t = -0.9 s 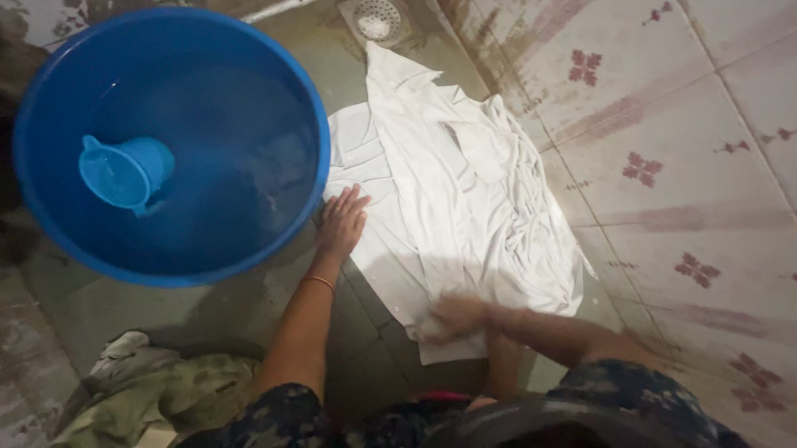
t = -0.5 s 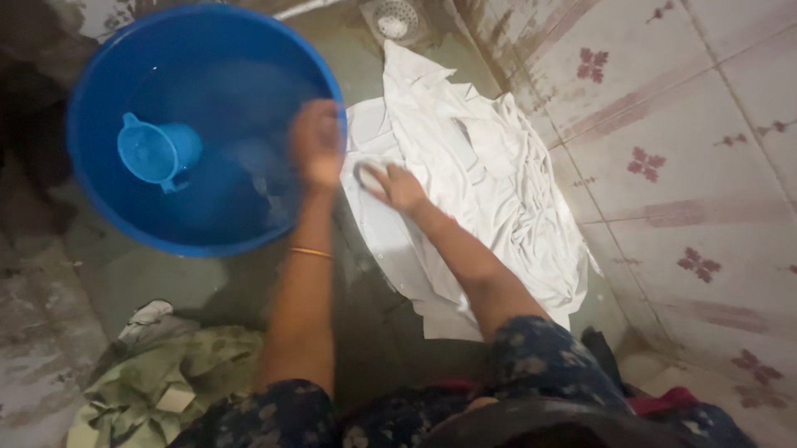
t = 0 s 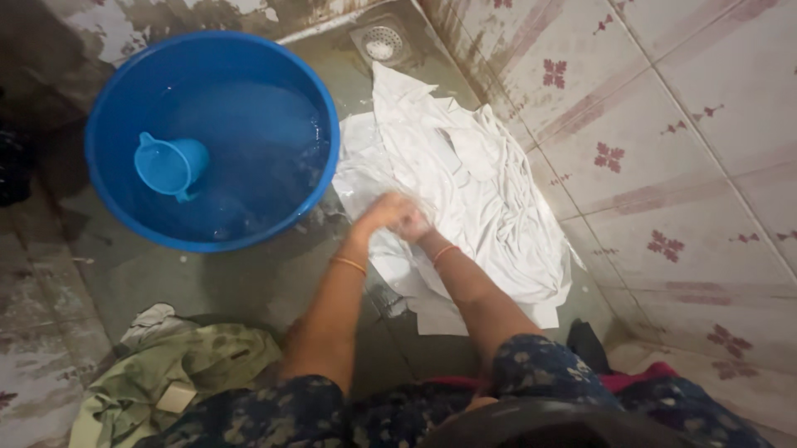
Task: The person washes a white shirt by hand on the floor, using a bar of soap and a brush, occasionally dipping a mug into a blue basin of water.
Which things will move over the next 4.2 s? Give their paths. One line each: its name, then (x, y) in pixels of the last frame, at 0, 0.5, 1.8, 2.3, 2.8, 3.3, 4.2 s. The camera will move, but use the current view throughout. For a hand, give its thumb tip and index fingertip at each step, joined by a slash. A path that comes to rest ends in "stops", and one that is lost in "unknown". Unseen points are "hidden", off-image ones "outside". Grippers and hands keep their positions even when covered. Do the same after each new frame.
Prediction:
white soap bar: (385, 196) (406, 206) (415, 163) (398, 253) (430, 315) (401, 145) (489, 241)
white shirt: (458, 205) (453, 204) (448, 216) (448, 201) (451, 206) (463, 199) (448, 227)
left hand: (411, 208)/(409, 212) (375, 235)/(378, 215) (374, 239)/(375, 215) (367, 230)/(363, 212) (353, 225)/(344, 214) (423, 219)/(417, 202) (465, 352)/(474, 320)
right hand: (385, 215)/(383, 188) (405, 220)/(397, 207) (412, 175)/(419, 161) (405, 268)/(398, 260) (412, 305)/(425, 293) (400, 153)/(406, 136) (486, 247)/(489, 229)

